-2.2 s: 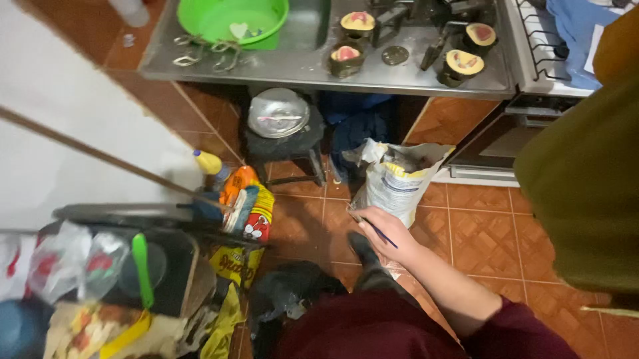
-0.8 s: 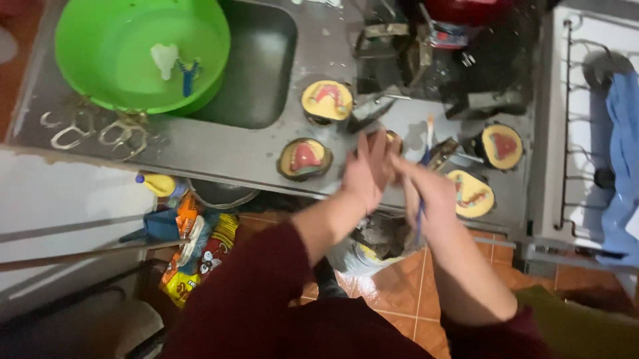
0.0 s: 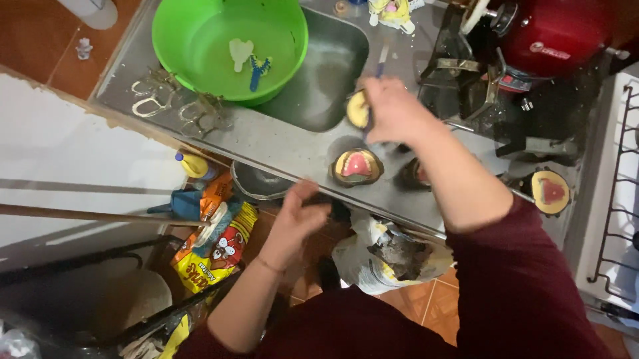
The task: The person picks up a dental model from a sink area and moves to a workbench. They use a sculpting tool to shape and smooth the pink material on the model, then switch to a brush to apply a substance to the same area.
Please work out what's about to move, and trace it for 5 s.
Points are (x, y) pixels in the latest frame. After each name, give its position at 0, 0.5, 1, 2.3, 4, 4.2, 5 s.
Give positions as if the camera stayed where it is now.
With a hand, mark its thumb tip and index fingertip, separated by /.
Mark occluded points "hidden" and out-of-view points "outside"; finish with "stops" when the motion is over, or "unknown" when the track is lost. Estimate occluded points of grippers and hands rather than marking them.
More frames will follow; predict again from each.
yellow plaster dental model with U-shaped pink denture: (361, 110) (245, 269) (223, 296) outside hidden outside outside
dark metal flask ring: hidden (381, 120) (382, 120) hidden outside stops
left hand: (324, 220)/(315, 185) (194, 280)/(245, 244) (168, 315)/(231, 267) outside unknown
right hand: (371, 144)/(362, 92) (387, 127)/(383, 123) (392, 127)/(394, 123) unknown

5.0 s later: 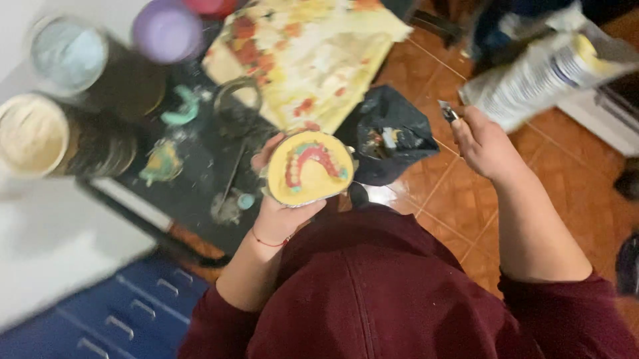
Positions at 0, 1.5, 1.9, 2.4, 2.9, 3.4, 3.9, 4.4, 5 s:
yellow plaster dental model with U-shaped pink denture: (310, 168) (542, 77) (510, 76) (483, 81) (479, 89) (474, 94) (476, 88) (497, 83) (504, 77)
yellow utility knife: (452, 118) outside (637, 48) (595, 55) (587, 65) outside outside outside outside
left hand: (325, 201)/(286, 135) (553, 117)/(530, 37) (530, 107)/(496, 45) (501, 106)/(467, 54) (499, 112)/(460, 62) (492, 127)/(458, 65) (488, 124)/(460, 57) (506, 124)/(486, 46) (521, 107)/(492, 44)
right hand: (455, 123)/(455, 119) (562, 124)/(597, 73) (521, 116)/(551, 78) (498, 112)/(526, 88) (494, 116)/(519, 92) (546, 89)/(543, 88) (556, 82)/(563, 88) (541, 129)/(568, 92) (529, 118)/(562, 79)

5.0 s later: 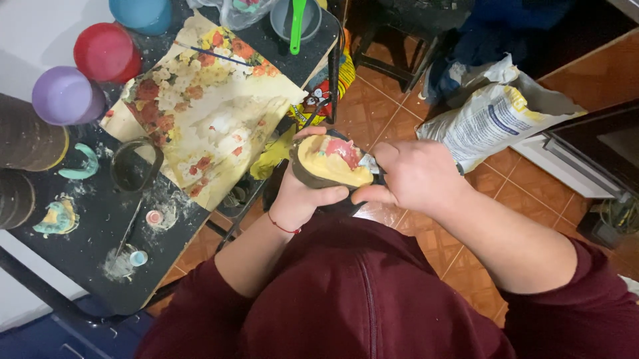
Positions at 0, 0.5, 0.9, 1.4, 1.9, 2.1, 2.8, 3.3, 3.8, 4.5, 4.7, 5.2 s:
yellow plaster dental model with U-shaped pink denture: (332, 162) (326, 160) (325, 162) (323, 161) (328, 164) (337, 164) (321, 143) (330, 149) (329, 148) (324, 140) stops
yellow utility knife: (374, 163) (366, 161) (364, 162) (364, 160) (406, 143) (389, 143) (401, 142) (394, 140) (378, 154) (366, 142) (366, 143) (363, 146)
left hand: (344, 193)/(324, 130) (338, 183)/(317, 135) (340, 185)/(311, 138) (333, 187)/(314, 133) (346, 193)/(313, 132) (352, 181)/(323, 137) (339, 179)/(301, 106) (344, 190)/(314, 106) (340, 190)/(319, 101) (342, 166)/(312, 110) (344, 166)/(309, 113) (339, 167)/(308, 118)
right hand: (356, 203)/(391, 164) (348, 190)/(379, 161) (347, 187)/(378, 164) (347, 192)/(378, 162) (390, 154)/(397, 141) (356, 167)/(377, 127) (394, 150)/(394, 138) (394, 147)/(390, 137) (352, 199)/(390, 149) (349, 175)/(383, 146) (349, 175)/(381, 147) (347, 173)/(378, 150)

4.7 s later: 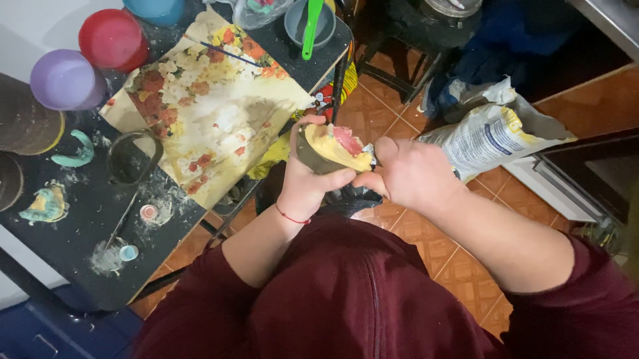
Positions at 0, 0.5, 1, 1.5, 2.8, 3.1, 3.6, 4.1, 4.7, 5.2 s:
yellow plaster dental model with U-shaped pink denture: (334, 149) (331, 152) (331, 152) (325, 158) (329, 162) (329, 163) (328, 164) (331, 168) (331, 157) (339, 156)
yellow utility knife: (374, 154) (371, 156) (371, 156) (369, 162) (372, 165) (370, 168) (371, 167) (375, 173) (380, 170) (382, 165)
left hand: (352, 175)/(321, 119) (347, 176)/(320, 125) (346, 175)/(317, 126) (341, 188)/(317, 128) (348, 190)/(317, 132) (350, 188)/(318, 136) (338, 190)/(319, 133) (339, 193)/(328, 135) (344, 179)/(325, 128) (353, 179)/(330, 129)
right hand: (355, 184)/(388, 159) (353, 181)/(384, 161) (353, 179)/(385, 163) (347, 200)/(389, 166) (355, 197)/(384, 162) (354, 194)/(387, 170) (349, 200)/(387, 171) (355, 207)/(390, 172) (361, 188)/(396, 169) (367, 190)/(397, 163)

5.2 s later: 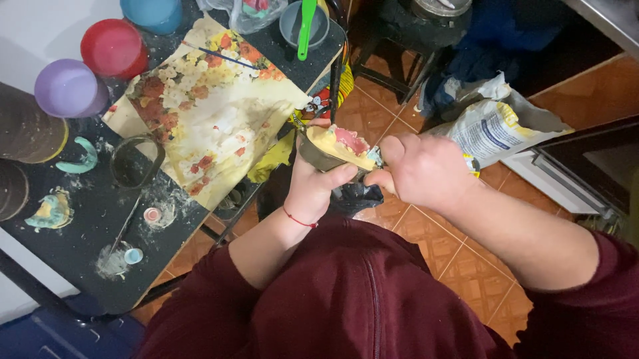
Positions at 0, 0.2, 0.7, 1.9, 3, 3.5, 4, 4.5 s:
yellow plaster dental model with U-shaped pink denture: (337, 149) (336, 148) (342, 150) (359, 159) (354, 178) (355, 186) (357, 189) (356, 192)
yellow utility knife: (380, 156) (379, 156) (381, 151) (386, 162) (392, 168) (390, 175) (389, 177) (385, 181)
left hand: (353, 169)/(328, 122) (352, 169)/(325, 121) (367, 179)/(328, 118) (372, 173)/(341, 141) (325, 150)/(367, 153) (330, 157)/(367, 161) (337, 166)/(369, 167) (342, 172)/(367, 166)
right hand: (366, 180)/(394, 153) (365, 179)/(394, 155) (371, 180)/(401, 150) (394, 146)/(372, 150) (396, 170)/(401, 175) (390, 180)/(404, 184) (387, 183)/(401, 188) (383, 186)/(397, 191)

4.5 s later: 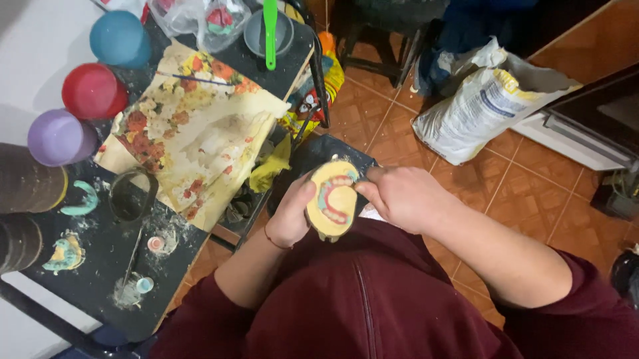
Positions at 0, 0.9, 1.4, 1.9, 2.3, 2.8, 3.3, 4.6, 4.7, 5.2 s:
yellow plaster dental model with U-shaped pink denture: (332, 198) (328, 198) (324, 202) (324, 204) (322, 207) (314, 204) (320, 208) (321, 210) (322, 210) (327, 213)
yellow utility knife: (361, 182) (357, 178) (352, 179) (350, 184) (348, 186) (356, 175) (354, 187) (355, 188) (354, 188) (353, 180)
left hand: (312, 182)/(343, 170) (313, 189)/(333, 167) (304, 192)/(331, 173) (305, 192)/(330, 173) (306, 200)/(322, 171) (287, 189)/(321, 169) (295, 187)/(330, 163) (302, 195)/(331, 164) (303, 196)/(334, 167) (311, 199)/(333, 168)
right hand: (359, 188)/(377, 190) (353, 184)/(363, 193) (348, 186)/(359, 194) (348, 188)/(356, 194) (344, 191)/(351, 201) (356, 181)/(358, 183) (356, 196)/(370, 189) (359, 193)/(375, 188) (360, 194)/(374, 188) (354, 190)/(371, 188)

